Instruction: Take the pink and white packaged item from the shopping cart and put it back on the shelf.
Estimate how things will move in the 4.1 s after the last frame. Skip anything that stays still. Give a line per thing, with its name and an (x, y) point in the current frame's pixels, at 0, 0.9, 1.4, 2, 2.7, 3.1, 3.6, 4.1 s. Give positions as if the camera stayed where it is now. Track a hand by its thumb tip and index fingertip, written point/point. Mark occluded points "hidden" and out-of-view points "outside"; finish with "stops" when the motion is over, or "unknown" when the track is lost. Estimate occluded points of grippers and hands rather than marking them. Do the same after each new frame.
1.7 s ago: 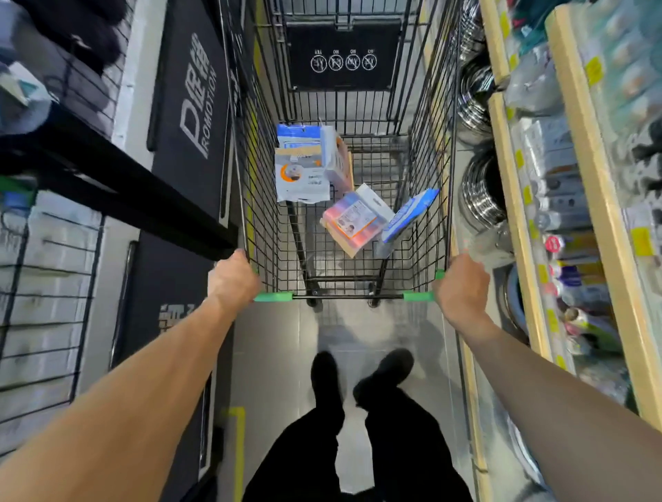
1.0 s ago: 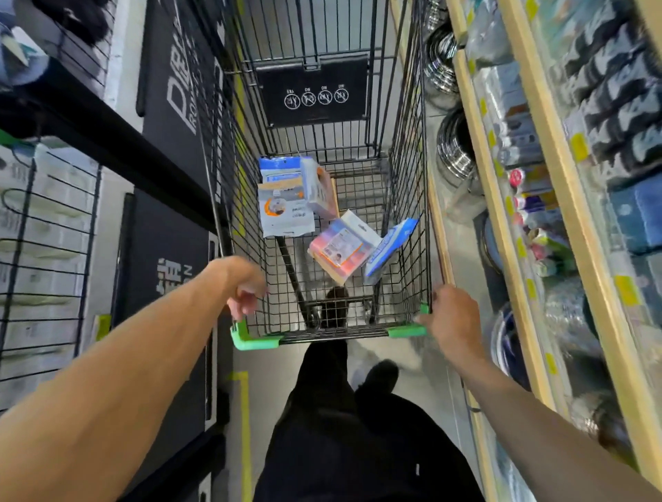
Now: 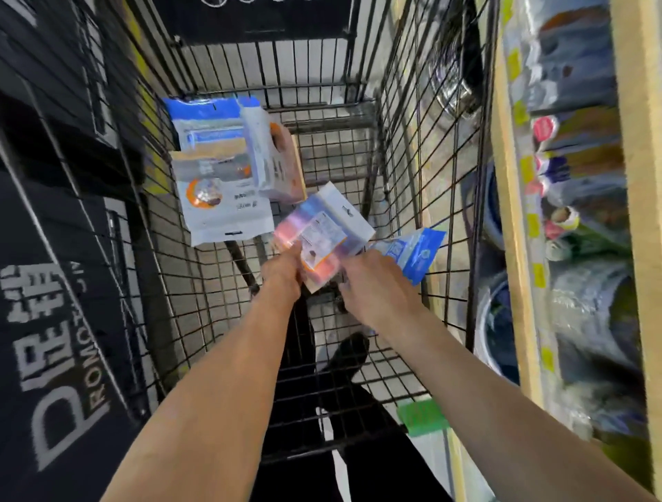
pink and white package: (323, 235) (358, 185) (351, 165) (558, 125) outside outside outside outside
pink and white package: (275, 155) (275, 155) (281, 109) hidden hidden hidden hidden hidden
left hand: (306, 241)/(296, 253) (267, 155)/(248, 175) (272, 133)/(258, 128) unknown
right hand: (352, 277)/(341, 261) (360, 204)/(370, 195) (377, 203)/(410, 212) outside unknown

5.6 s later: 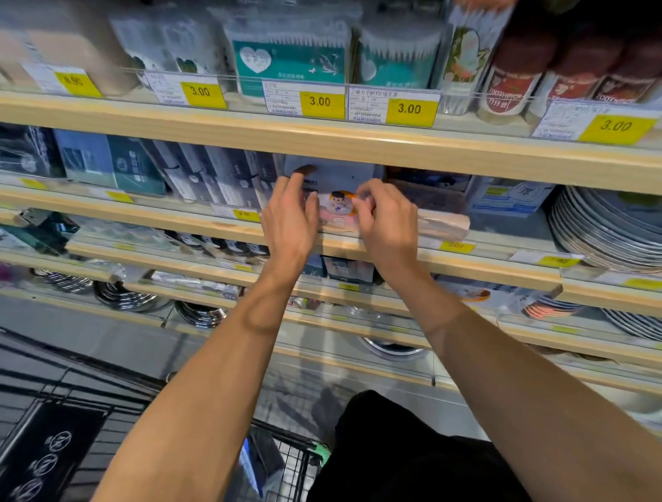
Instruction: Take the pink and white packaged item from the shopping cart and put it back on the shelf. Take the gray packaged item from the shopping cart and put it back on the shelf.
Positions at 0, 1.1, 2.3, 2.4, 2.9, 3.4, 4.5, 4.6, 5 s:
gray and white package: outside outside (179, 494) (174, 496) (129, 466) (348, 332) (466, 260) (463, 245) (444, 213)
pink package with peach bottom: (437, 215) (437, 215) (437, 215) (437, 215) (437, 215) (437, 215) (436, 196) (439, 186) hidden
left hand: (313, 192)/(307, 178) outside outside outside (145, 500)/(121, 489) (314, 348)/(315, 313) (397, 189)/(396, 200) (392, 194)/(389, 209) (390, 188)/(382, 193)
right hand: (359, 198)/(361, 198) outside outside/(205, 494) (195, 500)/(198, 489) (141, 461)/(153, 429) (361, 341)/(377, 322) (476, 272)/(494, 255) (473, 254)/(490, 237) (457, 206)/(471, 198)

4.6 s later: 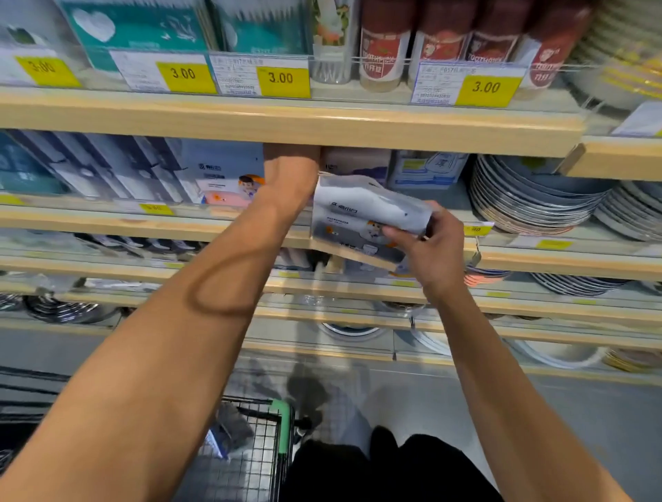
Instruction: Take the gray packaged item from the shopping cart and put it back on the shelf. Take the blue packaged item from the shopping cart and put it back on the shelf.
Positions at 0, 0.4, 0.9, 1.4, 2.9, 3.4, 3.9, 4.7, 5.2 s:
gray and white package: (367, 223) (347, 191) (345, 180) (335, 181) stops
blue-topped plastic package: outside outside outside outside hidden outside outside (117, 490) (124, 478)
blue-topped plastic package: (228, 432) (228, 432) (228, 432) (228, 432) (205, 430) (198, 447) (197, 445) (181, 451) (189, 449)
left hand: (302, 174)/(302, 191) (291, 168)/(288, 174) (314, 209)/(308, 180) (244, 285)/(255, 271) unknown
right hand: (382, 230)/(399, 211) (366, 182)/(380, 173) (368, 192)/(389, 201) (260, 262)/(265, 255) (214, 438)/(223, 435) (218, 433)/(213, 434) (208, 475)/(213, 452) (191, 463)/(194, 434) (178, 465)/(198, 437)

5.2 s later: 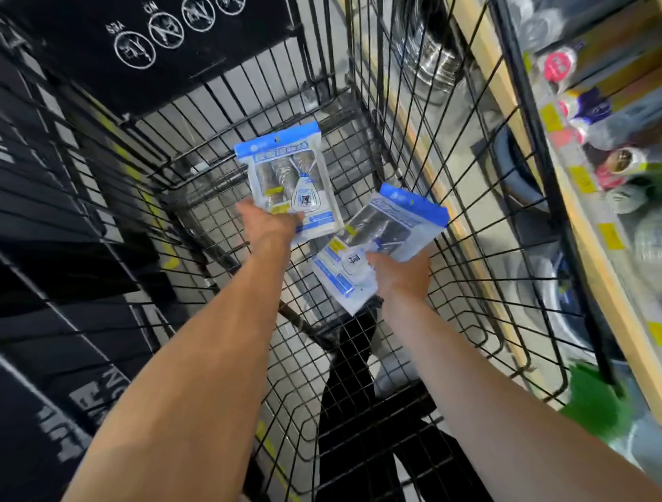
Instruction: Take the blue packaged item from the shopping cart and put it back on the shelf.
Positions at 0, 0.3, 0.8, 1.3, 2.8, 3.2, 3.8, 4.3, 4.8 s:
blue-topped plastic package: (291, 183) (312, 175) (337, 178) (318, 161) hidden hidden hidden hidden hidden
blue-topped plastic package: (378, 246) (378, 261) (424, 292) (477, 302) hidden hidden hidden hidden hidden
left hand: (301, 215)/(263, 205) (312, 206)/(303, 212) (328, 178)/(329, 195) (320, 190)/(308, 178) unknown
right hand: (358, 249)/(388, 242) (360, 286)/(382, 282) (403, 311)/(429, 313) (454, 339)/(478, 330) unknown

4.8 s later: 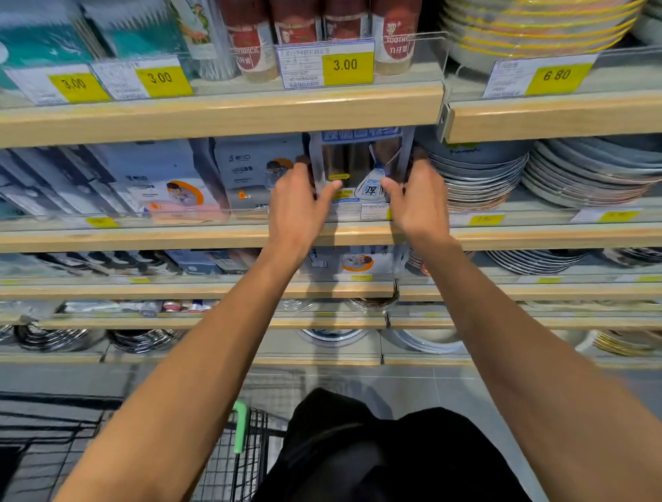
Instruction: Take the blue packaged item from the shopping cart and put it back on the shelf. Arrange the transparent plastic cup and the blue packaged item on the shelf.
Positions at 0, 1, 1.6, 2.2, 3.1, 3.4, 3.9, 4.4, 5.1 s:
black wire shopping cart with green corners: (103, 450) (103, 450) (103, 450) (103, 450) (103, 450) (103, 450) (103, 450) (103, 450) outside
pink and white package: (165, 181) (165, 181) (165, 181) (165, 181) (170, 180) (159, 180) (146, 180) (146, 180) hidden
left hand: (336, 179)/(310, 182) (267, 191)/(253, 186) (241, 192)/(215, 175) (235, 212)/(234, 197) (128, 183)/(122, 187) (139, 185)/(131, 191) (108, 244)/(108, 253) outside outside
right hand: (386, 175)/(409, 168) (348, 186)/(341, 184) (296, 187)/(313, 172) (278, 206)/(293, 200) (199, 163)/(232, 174) (198, 184)/(220, 186) (118, 246)/(129, 247) (158, 423)/(170, 409) (58, 451)/(64, 445)

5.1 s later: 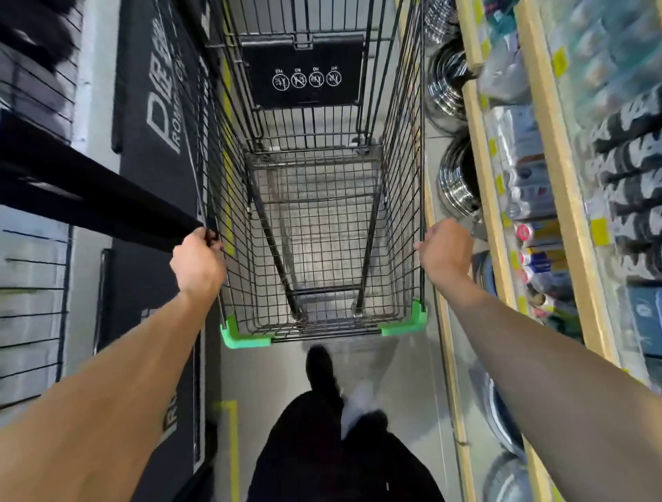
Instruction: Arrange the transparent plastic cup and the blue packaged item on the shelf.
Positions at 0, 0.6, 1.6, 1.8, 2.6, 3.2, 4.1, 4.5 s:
black wire shopping cart with green corners: (313, 186) outside outside outside outside stops
left hand: (207, 243)/(217, 244) (215, 41)/(221, 36) outside outside outside outside outside outside
right hand: (417, 242)/(424, 248) (395, 42)/(407, 42) outside outside outside outside outside outside

